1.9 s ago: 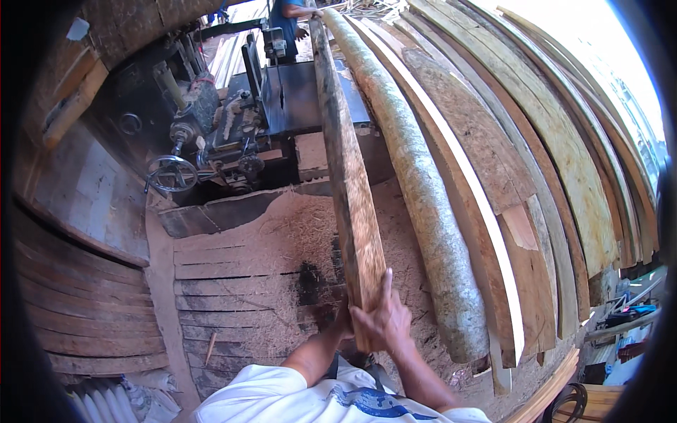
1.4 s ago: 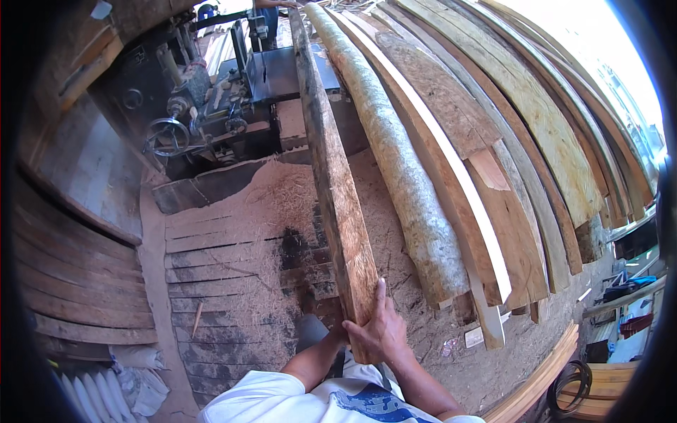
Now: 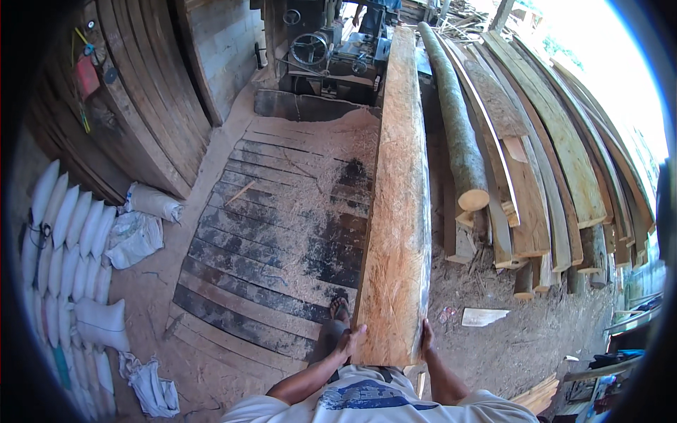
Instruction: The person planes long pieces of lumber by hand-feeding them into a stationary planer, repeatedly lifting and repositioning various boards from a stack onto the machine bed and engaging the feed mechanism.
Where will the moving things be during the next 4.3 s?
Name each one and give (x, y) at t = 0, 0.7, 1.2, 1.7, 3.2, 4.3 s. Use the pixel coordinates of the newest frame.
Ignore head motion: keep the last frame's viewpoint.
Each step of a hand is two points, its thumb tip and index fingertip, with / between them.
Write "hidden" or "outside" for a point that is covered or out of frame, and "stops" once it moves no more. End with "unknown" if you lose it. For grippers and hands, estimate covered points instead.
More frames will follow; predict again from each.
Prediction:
long thick wooden plank with bark edge: (400, 169) (366, 315) (352, 416) (356, 401) (374, 292) (387, 164)
left hand: (365, 327)/(367, 330) outside outside outside outside (339, 325)/(339, 324)
right hand: (427, 320)/(414, 319) outside outside outside (381, 418)/(374, 408) (409, 299)/(397, 300)

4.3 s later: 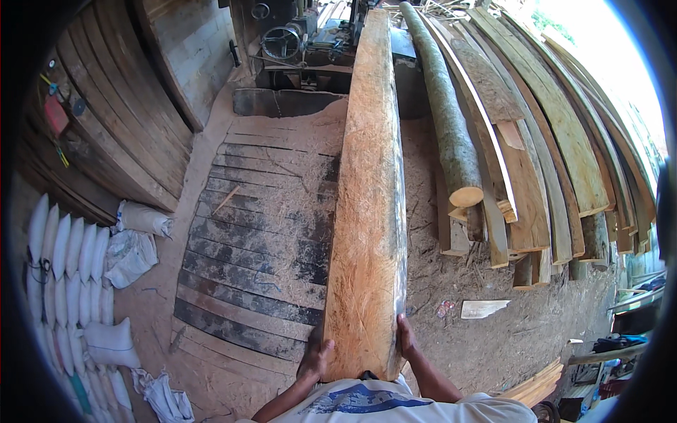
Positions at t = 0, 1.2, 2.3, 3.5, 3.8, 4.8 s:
long thick wooden plank with bark edge: (371, 169) (376, 72) (378, 39) (379, 27) (379, 27) (388, 55)
left hand: (331, 342)/(332, 337) (356, 146)/(357, 159) (366, 61)/(360, 73) (332, 137)/(321, 146) (320, 118)/(309, 126) (375, 119)/(368, 132)
right hand: (402, 310)/(391, 310) (408, 137)/(400, 146) (395, 70)/(400, 72) (397, 56)/(399, 56) (409, 85)/(412, 88) (436, 180)/(422, 181)

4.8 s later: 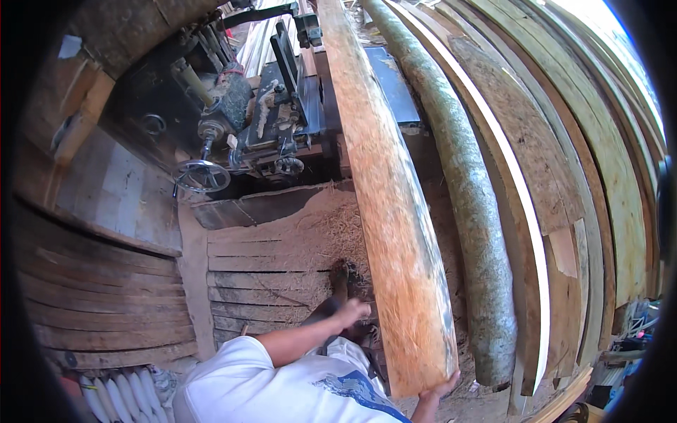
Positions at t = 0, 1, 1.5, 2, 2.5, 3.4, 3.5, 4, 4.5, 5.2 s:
long thick wooden plank with bark edge: (381, 169) (357, 129) (357, 129) (357, 129) (357, 129) (357, 129) (357, 129) (357, 129) (357, 129) (403, 281)
small metal fence adjustment knob: (289, 167) (299, 165) (306, 159) (308, 169) stops
left hand: (381, 299)/(375, 299) (311, 167)/(300, 170) (303, 138)/(301, 144) (300, 163)/(297, 169) (294, 155)/(300, 155) (295, 164)/(301, 165) (296, 166)/(301, 166) (304, 158)/(296, 153) (310, 240)/(300, 240) (396, 391)/(395, 386)
right hand: (460, 373)/(446, 360) (343, 186)/(342, 187) (312, 153)/(319, 152) (312, 164)/(306, 169) (300, 161)/(309, 162) (296, 166)/(313, 168) (297, 166)/(314, 169) (298, 170)/(313, 170) (425, 306)/(422, 305) (449, 378)/(442, 370)

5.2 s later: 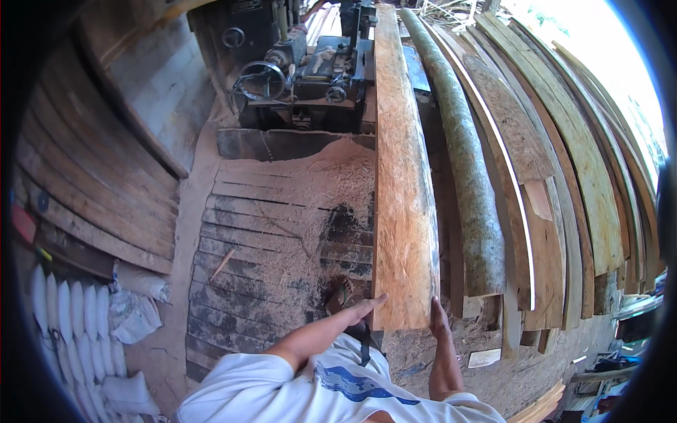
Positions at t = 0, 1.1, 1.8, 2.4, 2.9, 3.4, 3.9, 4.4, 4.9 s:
long thick wooden plank with bark edge: (402, 159) outside outside outside outside outside outside (344, 369) (356, 259)
left hand: (382, 295)/(378, 301) outside outside outside outside outside outside outside (323, 411)/(326, 405)
right hand: (434, 300)/(425, 299) outside outside outside outside outside outside outside (385, 407)/(373, 400)

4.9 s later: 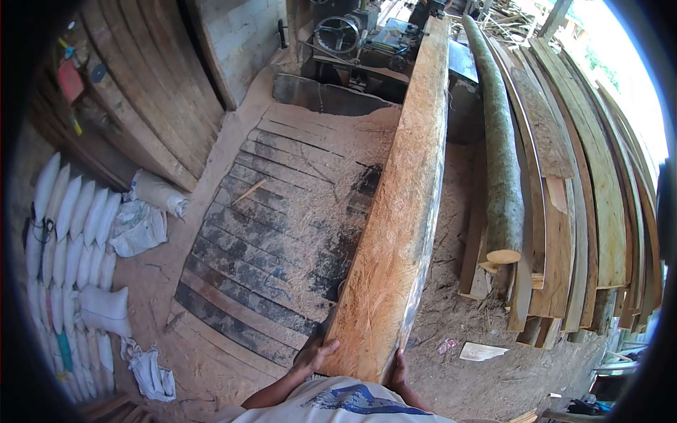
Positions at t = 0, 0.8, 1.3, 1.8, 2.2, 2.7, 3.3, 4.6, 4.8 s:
long thick wooden plank with bark edge: (410, 180) (431, 96) (434, 68) (437, 59) (439, 56) (437, 39) (437, 39) (446, 117) (463, 122)
left hand: (336, 344)/(337, 342) (397, 178)/(393, 187) (412, 108)/(410, 123) (412, 69)/(413, 82) (402, 91)/(400, 98) (383, 119)/(377, 127) (401, 106)/(394, 115) (417, 216)/(397, 226) (457, 242)/(427, 224)
right hand: (402, 351)/(387, 345) (445, 201)/(432, 207) (450, 140)/(448, 142) (450, 92)/(451, 92) (448, 74)/(452, 74) (439, 141)/(443, 140) (440, 195)/(446, 198) (444, 217)/(427, 225) (460, 217)/(438, 218)

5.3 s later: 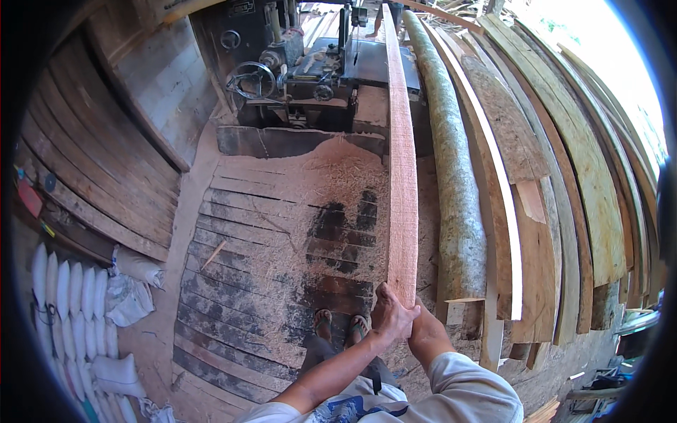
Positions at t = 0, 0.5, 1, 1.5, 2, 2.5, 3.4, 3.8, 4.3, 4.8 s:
long thick wooden plank with bark edge: (402, 148) (379, 157) (373, 168) (368, 201) (342, 322) (320, 409) outside outside outside outside
left hand: (418, 307)/(385, 287) (383, 293)/(356, 285) (350, 280)/(358, 282) (325, 320)/(334, 313) outside outside outside outside outside outside

